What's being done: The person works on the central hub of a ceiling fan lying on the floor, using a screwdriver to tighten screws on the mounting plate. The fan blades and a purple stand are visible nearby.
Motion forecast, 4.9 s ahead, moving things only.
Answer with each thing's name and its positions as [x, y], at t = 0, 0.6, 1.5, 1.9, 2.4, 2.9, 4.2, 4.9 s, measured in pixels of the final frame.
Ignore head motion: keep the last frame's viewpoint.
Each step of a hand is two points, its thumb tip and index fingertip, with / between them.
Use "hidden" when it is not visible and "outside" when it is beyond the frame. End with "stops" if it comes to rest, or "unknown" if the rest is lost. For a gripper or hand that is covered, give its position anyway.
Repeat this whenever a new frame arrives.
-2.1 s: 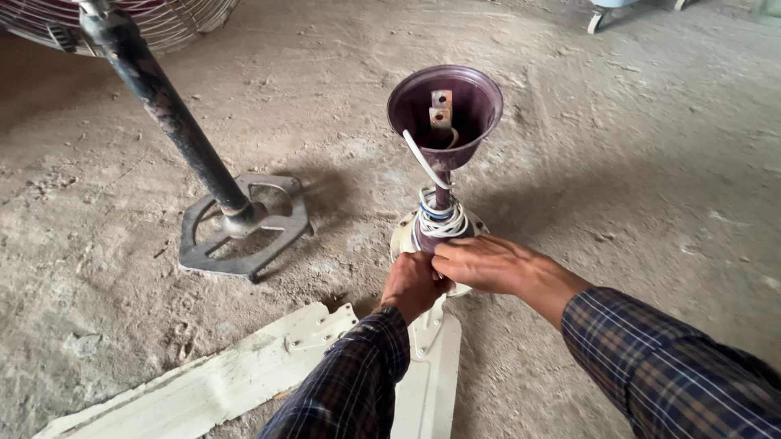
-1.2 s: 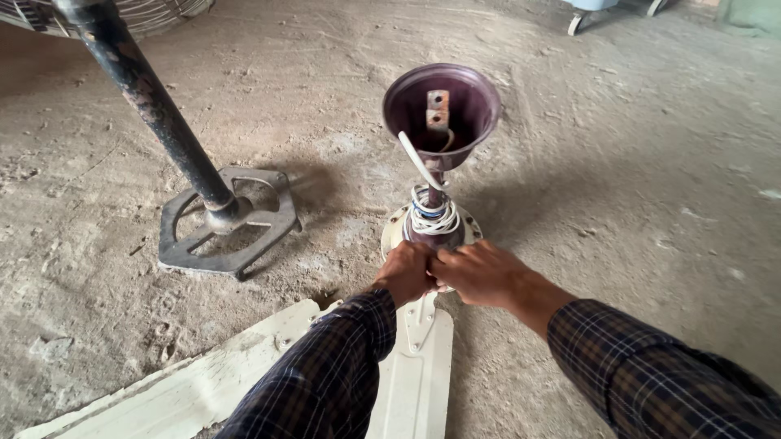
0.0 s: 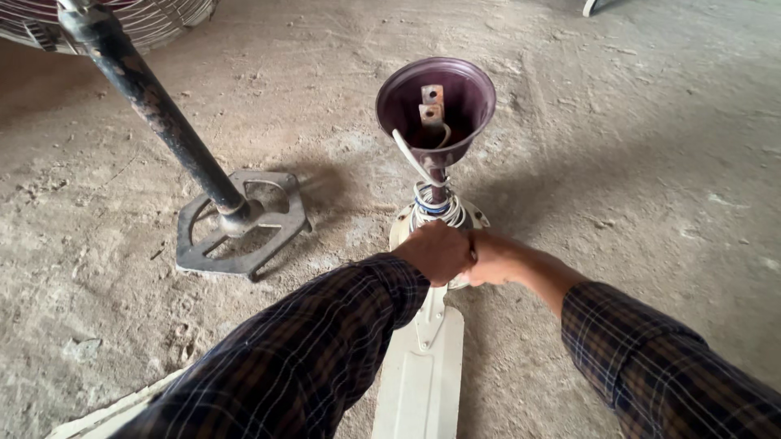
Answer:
left hand: [450, 266]/[445, 269] [433, 266]/[429, 252] [447, 257]/[430, 254] [449, 247]/[438, 242] [448, 243]/[444, 237] [449, 236]/[442, 227] [427, 246]/[436, 232] [431, 246]/[436, 233]
right hand: [468, 280]/[467, 271] [441, 268]/[439, 259] [439, 269]/[438, 247] [441, 256]/[436, 224] [447, 247]/[447, 249] [438, 261]/[438, 238] [437, 256]/[436, 226] [430, 254]/[427, 231]

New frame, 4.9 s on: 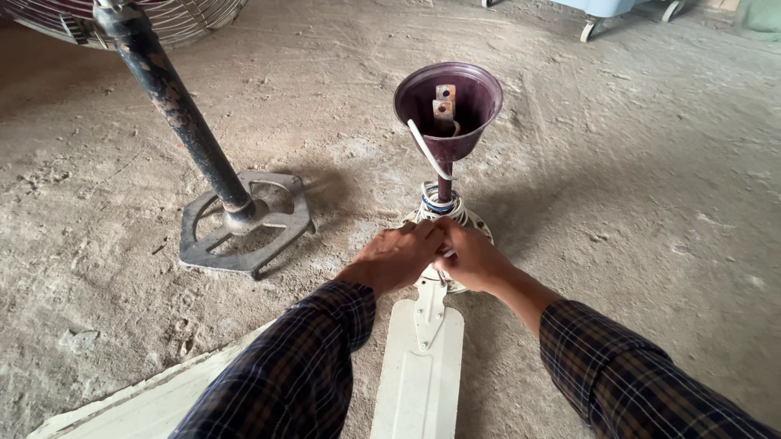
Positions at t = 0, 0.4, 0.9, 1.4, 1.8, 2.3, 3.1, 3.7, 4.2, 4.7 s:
white fan blade: [420, 366] [420, 366] [420, 366] [420, 366] [420, 366] [420, 366] [418, 374] [429, 368] [389, 356] [120, 416]
left hand: [435, 250]/[440, 239] [441, 255]/[430, 242] [429, 265]/[426, 259] [443, 251]/[432, 245] [447, 250]/[448, 228] [435, 253]/[424, 247] [434, 274]/[413, 277] [444, 299]/[418, 293] [431, 273]/[403, 256] [361, 316]/[354, 281]
right hand: [433, 258]/[431, 236] [443, 256]/[440, 255] [435, 268]/[439, 246] [433, 272]/[429, 236] [449, 255]/[441, 230] [436, 261]/[433, 235] [447, 225]/[443, 218] [431, 293]/[449, 277] [429, 252]/[432, 259] [410, 279]/[409, 275]

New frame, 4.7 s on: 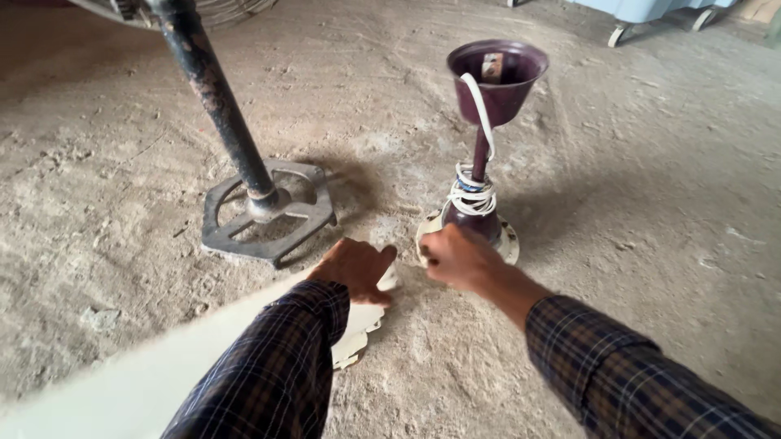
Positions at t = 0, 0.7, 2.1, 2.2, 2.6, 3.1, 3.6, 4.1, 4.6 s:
white fan blade: [165, 378] [217, 320] [267, 348] stops
left hand: [385, 302]/[379, 267] [366, 333]/[362, 292] [405, 291]/[399, 276] [416, 287]/[420, 273] [450, 258]/[454, 256] [454, 256]/[455, 258] [445, 271]/[441, 281] [449, 270]/[444, 272] [450, 271]/[439, 276]
right hand: [437, 268]/[436, 264] [458, 268]/[454, 264] [467, 270]/[468, 269] [467, 273]/[463, 267] [466, 274]/[464, 267] [467, 275]/[467, 271] [466, 262]/[470, 270] [459, 265]/[462, 268] [472, 265]/[450, 266]

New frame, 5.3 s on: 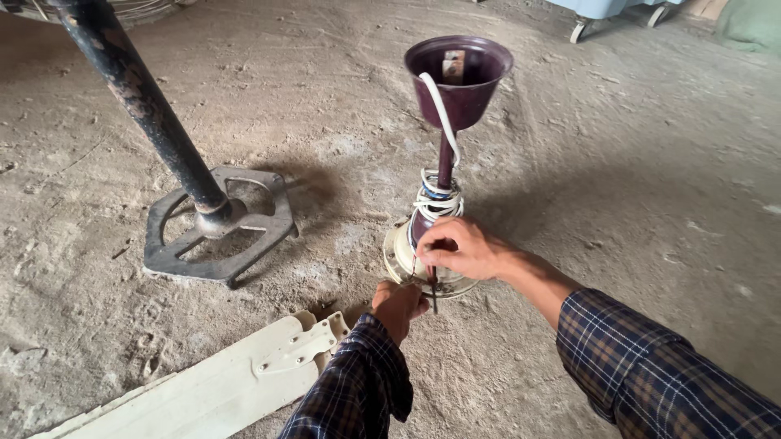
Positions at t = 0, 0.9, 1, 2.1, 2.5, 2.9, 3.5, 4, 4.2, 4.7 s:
screwdriver: [433, 276] [436, 249] [436, 248] [438, 256] [438, 265] [441, 261] stops
left hand: [419, 288]/[413, 290] [415, 278]/[407, 284] [414, 280]/[406, 283] [415, 278]/[421, 283] [433, 290]/[410, 272] [445, 261]/[432, 249] [450, 258]/[429, 209] [445, 250]/[429, 211] [450, 259]/[435, 214] [449, 256]/[434, 205]
right hand: [424, 260]/[423, 258] [437, 232]/[433, 234] [436, 231]/[431, 232] [421, 250]/[444, 251] [424, 253]/[456, 254] [438, 247]/[460, 247] [446, 249]/[426, 225] [455, 229]/[440, 240] [451, 242]/[459, 244] [452, 237]/[465, 251]

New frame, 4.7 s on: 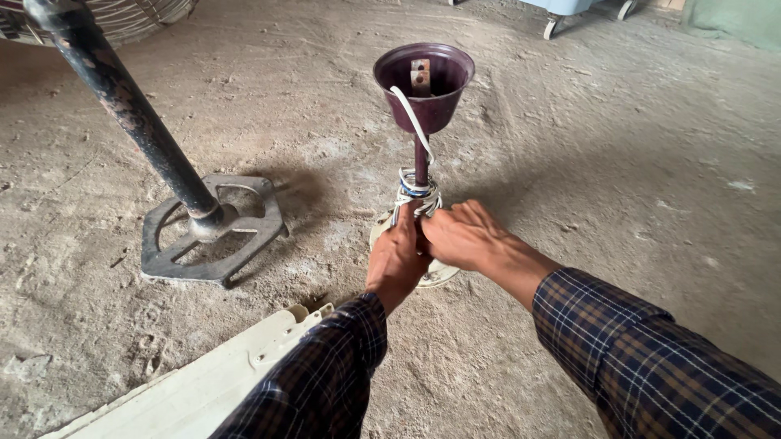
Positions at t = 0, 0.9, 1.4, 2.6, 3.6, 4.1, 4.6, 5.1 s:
ceiling fan motor with purple downrod and canopy: [421, 177] [421, 177] [421, 177] [421, 177] [423, 174] [437, 172] [433, 173] [428, 172]
screwdriver: [426, 252] [426, 253] [427, 252] [425, 253] [411, 243] [399, 253] stops
left hand: [430, 252]/[413, 204] [431, 245]/[410, 188] [433, 250]/[401, 188] [427, 251]/[412, 203] [385, 244]/[385, 226] [377, 266]/[386, 258] [371, 279]/[375, 283] [352, 292]/[353, 290]
right hand: [432, 233]/[446, 246] [439, 230]/[436, 238] [445, 230]/[451, 239] [436, 239]/[451, 251] [423, 227]/[415, 236] [397, 230]/[395, 222] [395, 236]/[398, 228] [387, 229]/[396, 225]

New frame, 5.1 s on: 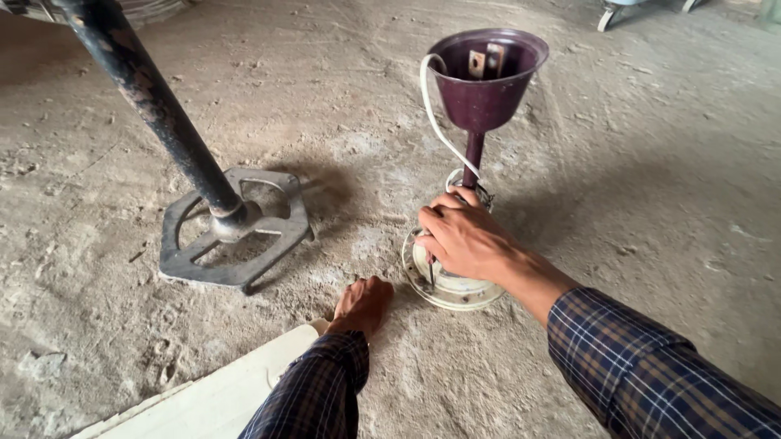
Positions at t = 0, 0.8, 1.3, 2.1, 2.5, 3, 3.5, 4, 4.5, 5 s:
left hand: [378, 301]/[378, 299] [419, 253]/[412, 270] [368, 272]/[368, 277] [394, 262]/[396, 260] [407, 252]/[408, 255] [419, 243]/[410, 262] [419, 251]/[411, 268] [419, 248]/[410, 266] [423, 243]/[419, 264] [415, 259]/[408, 264]

